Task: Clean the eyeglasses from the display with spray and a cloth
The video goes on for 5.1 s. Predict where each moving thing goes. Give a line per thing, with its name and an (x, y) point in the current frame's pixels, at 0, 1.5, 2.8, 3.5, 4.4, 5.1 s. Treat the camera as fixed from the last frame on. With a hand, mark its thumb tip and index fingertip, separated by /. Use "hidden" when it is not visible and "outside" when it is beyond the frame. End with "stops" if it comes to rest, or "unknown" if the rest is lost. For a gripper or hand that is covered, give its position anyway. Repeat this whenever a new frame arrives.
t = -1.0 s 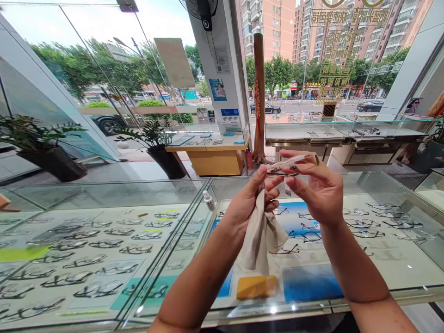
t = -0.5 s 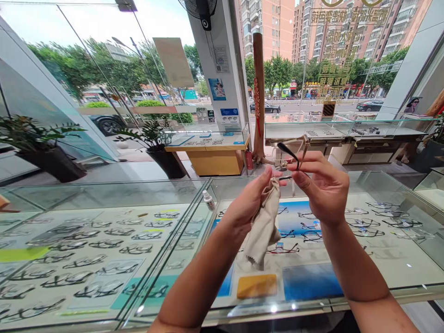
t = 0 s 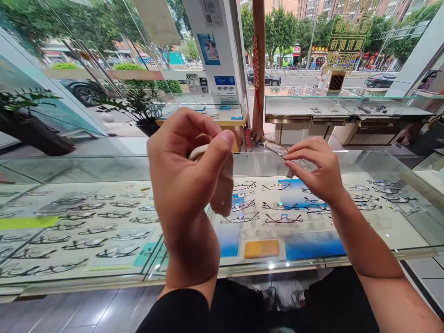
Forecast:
thin metal-framed eyeglasses: (277, 150) (270, 187) (283, 161) (280, 178) (277, 176) (285, 177)
beige cleaning cloth: hidden hidden (265, 202) (263, 205) (261, 206) (262, 212)
right hand: (286, 160)/(284, 163) (276, 195)/(277, 199) (288, 170)/(284, 172) (280, 182)/(282, 188) (294, 169)/(293, 175) (290, 175)/(301, 167)

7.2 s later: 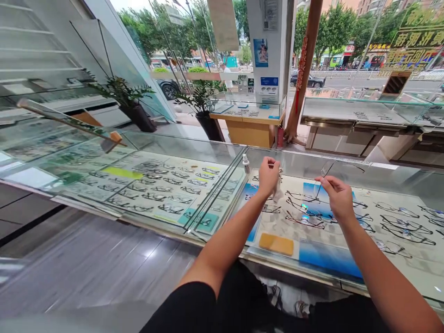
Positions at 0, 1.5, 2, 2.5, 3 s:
thin metal-framed eyeglasses: (325, 181) (326, 179) (313, 185) (311, 186) (318, 178)
beige cleaning cloth: (276, 183) (262, 176) stops
small white spray bottle: (246, 164) (277, 166) (290, 179) (292, 181) (300, 191)
left hand: (276, 161)/(275, 164) (270, 147)/(279, 167) (300, 173)/(294, 183) (301, 176)/(294, 187) (312, 193)/(304, 195)
right hand: (318, 178)/(316, 181) (319, 178)/(317, 181) (310, 189)/(306, 195) (308, 191)/(305, 197) (315, 183)/(311, 190)

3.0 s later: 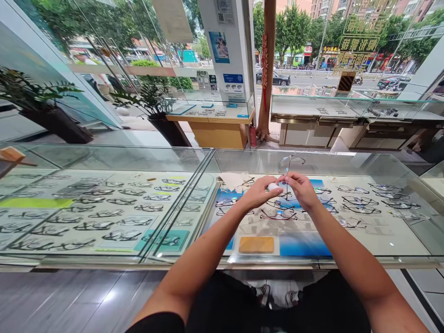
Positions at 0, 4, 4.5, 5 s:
small white spray bottle: (273, 187) (183, 190) stops

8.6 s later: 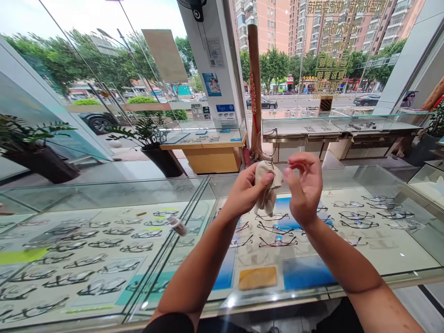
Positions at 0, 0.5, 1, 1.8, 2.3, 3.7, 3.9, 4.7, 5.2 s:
thin metal-framed eyeglasses: (267, 159) (256, 152) (254, 150) (276, 158) (274, 163) (274, 162) (268, 158) (276, 164) (280, 159)
beige cleaning cloth: (267, 185) (259, 179) (257, 181) (276, 193) (271, 194) (271, 200) (270, 203) (271, 203) (274, 191)
left hand: (277, 174)/(273, 176) (265, 168)/(261, 165) (266, 164)/(259, 170) (282, 179)/(286, 173) (279, 174)/(276, 173) (280, 174)/(277, 169) (271, 171)/(270, 170) (282, 179)/(277, 169) (279, 179)/(285, 170)

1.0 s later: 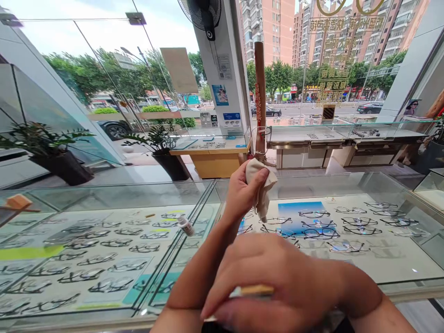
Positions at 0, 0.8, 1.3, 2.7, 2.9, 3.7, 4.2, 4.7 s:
thin metal-framed eyeglasses: (259, 155) (279, 163) (278, 167) (277, 166) (272, 162) (279, 168) (283, 163) (278, 166)
beige cleaning cloth: (262, 183) (279, 196) (275, 196) (274, 201) (273, 204) (274, 205) (277, 194) (266, 187)
left hand: (270, 168)/(264, 173) (285, 182)/(289, 177) (282, 177)/(279, 177) (283, 177)/(281, 173) (274, 175)/(274, 174) (284, 183)/(281, 173) (282, 182)/(288, 174) (256, 163)/(266, 168)
right hand: (229, 284)/(222, 297) (283, 163)/(279, 165) (278, 171)/(272, 175) (277, 167)/(267, 172) (275, 171)/(262, 177) (280, 167)/(271, 174) (285, 164)/(277, 168) (282, 164)/(276, 174)

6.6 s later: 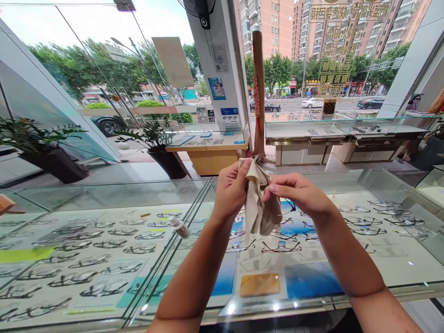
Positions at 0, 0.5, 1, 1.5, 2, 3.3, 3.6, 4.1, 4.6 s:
thin metal-framed eyeglasses: (267, 179) (267, 173) (266, 173) (263, 179) (267, 179) (278, 177) (280, 178) (276, 177) (266, 164)
beige cleaning cloth: (260, 199) (264, 191) (264, 190) (255, 197) (260, 193) (243, 182) (247, 185) (242, 192) (237, 189)
left hand: (252, 159)/(254, 180) (270, 175)/(265, 168) (255, 164)/(264, 168) (249, 157)/(255, 174) (261, 166)/(258, 172) (274, 187)/(259, 151) (277, 186)/(265, 157) (273, 186)/(248, 160) (261, 172)/(231, 151)
right hand: (268, 186)/(265, 202) (269, 184)/(265, 198) (266, 181)/(265, 194) (256, 191)/(256, 206) (260, 187)/(262, 204) (283, 175)/(285, 193) (284, 176)/(286, 195) (290, 174)/(284, 176) (279, 181)/(290, 157)

